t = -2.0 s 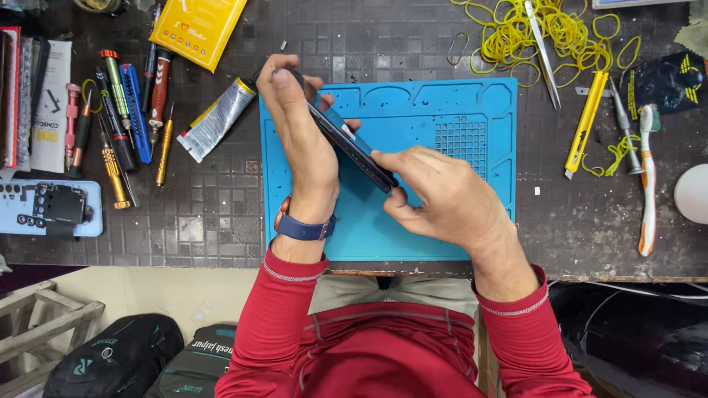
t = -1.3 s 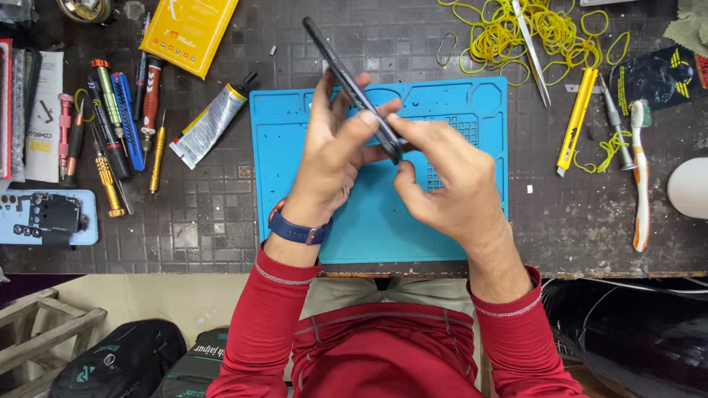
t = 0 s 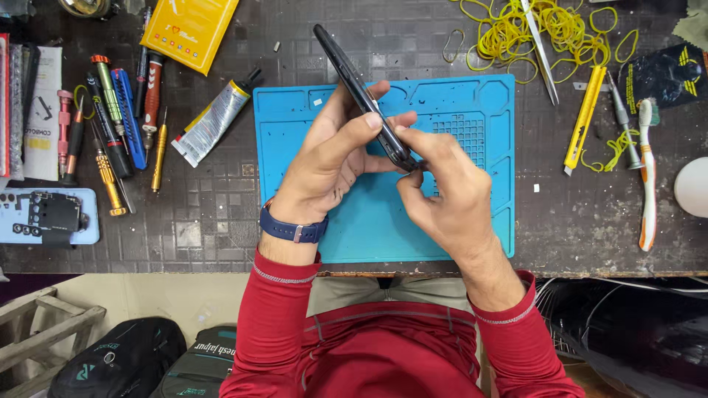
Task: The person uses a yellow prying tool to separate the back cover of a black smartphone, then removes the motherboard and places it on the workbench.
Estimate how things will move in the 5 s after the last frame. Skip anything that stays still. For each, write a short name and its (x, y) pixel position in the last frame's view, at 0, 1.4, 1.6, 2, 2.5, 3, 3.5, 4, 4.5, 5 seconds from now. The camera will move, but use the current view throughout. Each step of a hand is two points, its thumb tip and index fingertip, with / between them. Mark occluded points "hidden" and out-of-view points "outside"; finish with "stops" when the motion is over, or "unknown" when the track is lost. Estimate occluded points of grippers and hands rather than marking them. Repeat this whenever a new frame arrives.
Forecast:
black smartphone: (365, 99) (425, 108) (430, 113) (435, 125) (440, 138) (451, 176) (465, 207) (404, 129) (442, 164) (440, 162)
yellow utility knife: (584, 119) (584, 119) (584, 119) (584, 119) (584, 119) (584, 119) (584, 119) (584, 119) (589, 115) (606, 233)
left hand: (372, 118)/(378, 77) (432, 181)/(388, 52) (429, 183)/(393, 59) (432, 191)/(403, 67) (423, 185)/(419, 77) (407, 180)/(447, 117) (437, 190)/(493, 182) (430, 189)/(385, 77) (448, 209)/(432, 109) (450, 206)/(422, 106)
right hand: (415, 169)/(406, 127) (445, 156)/(456, 127) (455, 151)/(462, 132) (480, 140)/(495, 114) (489, 164)/(503, 158) (487, 216)/(487, 178) (497, 180)/(493, 174) (597, 147)/(604, 137) (584, 151)/(595, 142) (553, 223)/(574, 206)

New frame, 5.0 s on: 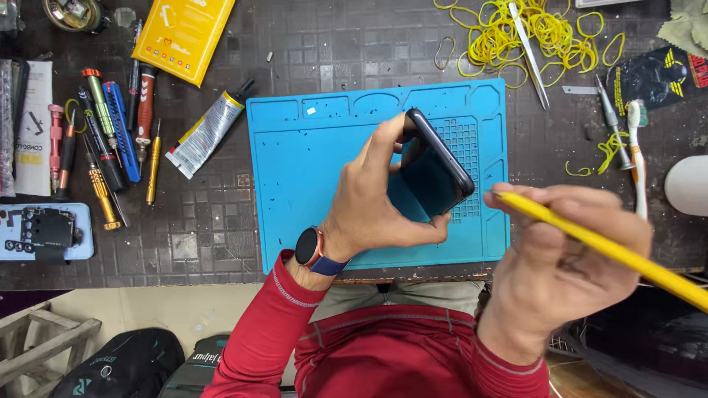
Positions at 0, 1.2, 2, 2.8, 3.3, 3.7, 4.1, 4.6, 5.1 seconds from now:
yellow utility knife: (603, 248) (512, 284) (550, 288) (485, 282) (610, 261) (547, 316) (590, 296) (561, 302) (524, 304)
left hand: (446, 211)/(415, 113) (455, 202)/(396, 121) (453, 201)/(397, 122) (463, 205)/(399, 126) (458, 207)/(407, 133) stops
right hand: (548, 230)/(568, 211) (473, 244)/(518, 244) (501, 255)/(538, 236) (459, 229)/(483, 254) (569, 256)/(575, 236) (518, 280)/(557, 274) (544, 278)/(571, 255) (529, 277)/(563, 258) (495, 262)/(529, 271)

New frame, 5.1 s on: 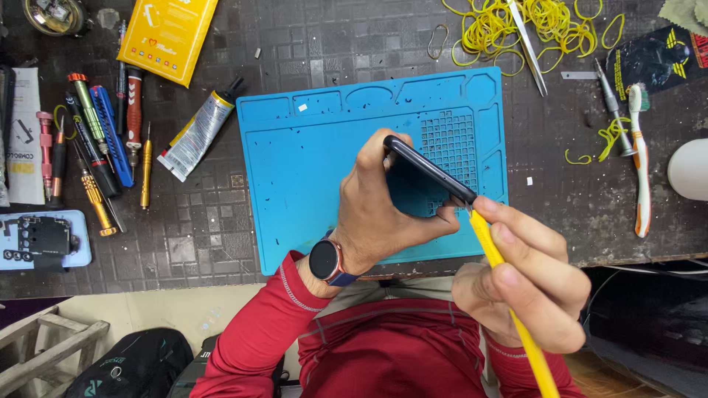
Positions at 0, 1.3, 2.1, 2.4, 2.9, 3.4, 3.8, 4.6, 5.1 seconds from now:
black smartphone: (427, 177) (369, 160) (351, 170) (348, 167) (345, 168) (347, 163) (351, 167) (364, 169) (363, 172)
black phone back cover: hidden (379, 104) (414, 134) (413, 138) (410, 140) (412, 137) (416, 139) (426, 141) (421, 144)
yellow utility knife: (513, 306) (493, 62) (548, 42) (571, 18) (586, 30) (573, 32) stops
phone motherboard: hidden (404, 124) (339, 124) (336, 120) (334, 120) (343, 120) (347, 125) (366, 139) (366, 136)
left hand: (455, 205)/(396, 136) (412, 189)/(355, 110) (374, 184)/(388, 156) (363, 181)/(381, 157) (363, 176)/(382, 156) (372, 165)/(379, 148) (377, 171)/(385, 149) (383, 184)/(390, 143) (380, 184)/(390, 134)
right hand: (488, 261)/(523, 269) (442, 71)/(443, 57) (535, 10)/(512, 20) (545, 40)/(558, 34) (636, 11)/(639, 13) (437, 132)/(439, 125) (442, 137)/(436, 134) (444, 132)/(425, 121) (440, 130)/(424, 127)

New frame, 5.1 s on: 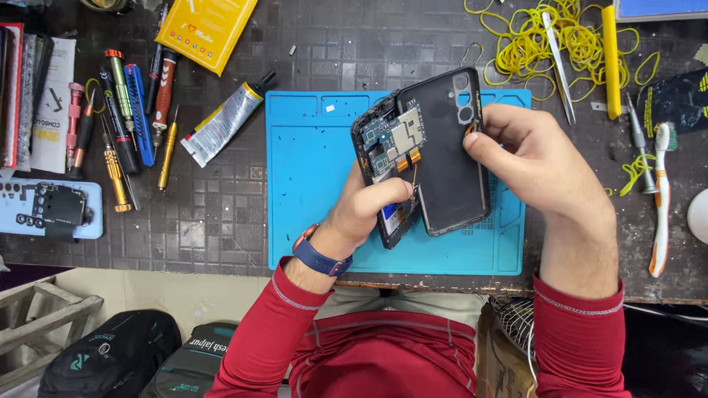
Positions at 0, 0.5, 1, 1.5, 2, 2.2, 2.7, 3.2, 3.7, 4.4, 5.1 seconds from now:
black smartphone: (387, 172) (388, 173) (384, 168) (380, 169) (397, 182) (405, 194) (394, 218) (406, 199) (425, 188) stops
black phone back cover: (447, 153) (460, 157) (455, 154) (458, 147) (510, 107) (535, 91) (488, 109) (475, 107) (435, 122) (413, 153) (409, 158)
phone motherboard: (395, 137) (397, 133) (392, 126) (384, 124) (407, 131) (433, 154) (443, 209) (458, 196) stops
left hand: (402, 187)/(417, 140) (402, 186)/(416, 142) (397, 181)/(411, 145) (397, 174)/(414, 137) (410, 167)/(429, 146) (424, 166)/(434, 163) (438, 205)/(438, 163) (423, 236)/(429, 161) (432, 99)/(427, 67) (422, 133)/(422, 110) (430, 155)/(432, 140)
right hand: (467, 141)/(452, 136) (472, 141)/(466, 147) (472, 141)/(453, 135) (483, 136)/(464, 118) (537, 90)/(525, 94) (567, 74)/(550, 73) (513, 101)/(500, 95) (499, 103)/(485, 94) (480, 106)/(479, 70) (449, 149)/(451, 133) (448, 146)/(453, 134)

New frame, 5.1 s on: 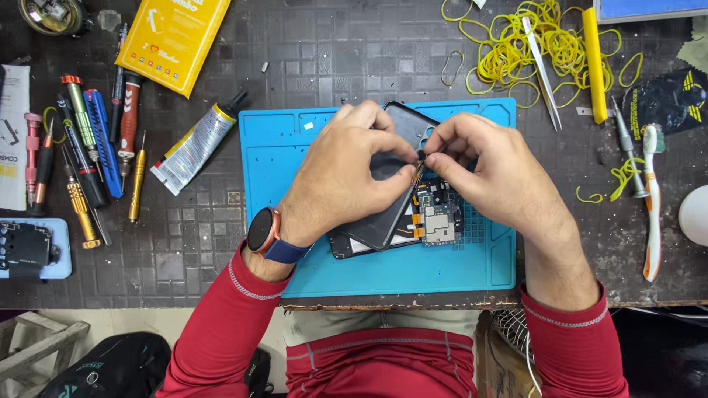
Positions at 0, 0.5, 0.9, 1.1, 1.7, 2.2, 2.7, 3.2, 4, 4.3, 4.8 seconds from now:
right hand: (429, 162)/(434, 149) (430, 165)/(434, 151) (428, 165)/(432, 151) (427, 163)/(429, 150) (426, 155)/(425, 146) (432, 146)/(432, 143) (430, 157)/(427, 150) stops

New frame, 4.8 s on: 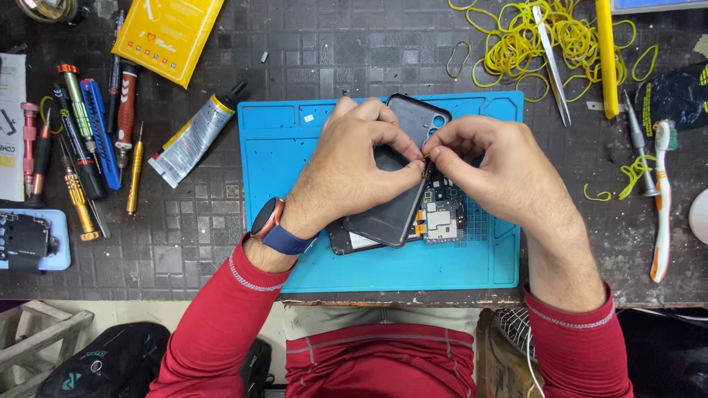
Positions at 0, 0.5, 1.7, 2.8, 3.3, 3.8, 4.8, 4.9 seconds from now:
black smartphone: (408, 230) (408, 230) (408, 230) (408, 230) (408, 230) (395, 234) stops
black phone back cover: (396, 168) (397, 168) (387, 175) (363, 67) stops
left hand: (418, 171)/(408, 157) (416, 171)/(411, 157) (378, 115)/(372, 98) (319, 45)/(280, 3) (409, 171)/(406, 159) (407, 209)/(399, 200) (408, 220)/(405, 209) (410, 223)/(402, 206)
right hand: (437, 153)/(433, 147) (433, 155)/(432, 147) (450, 119)/(455, 104) (447, 246)/(441, 172) (447, 237)/(440, 185) (446, 204)/(436, 176) (433, 193)/(440, 180) (432, 195)/(438, 183)

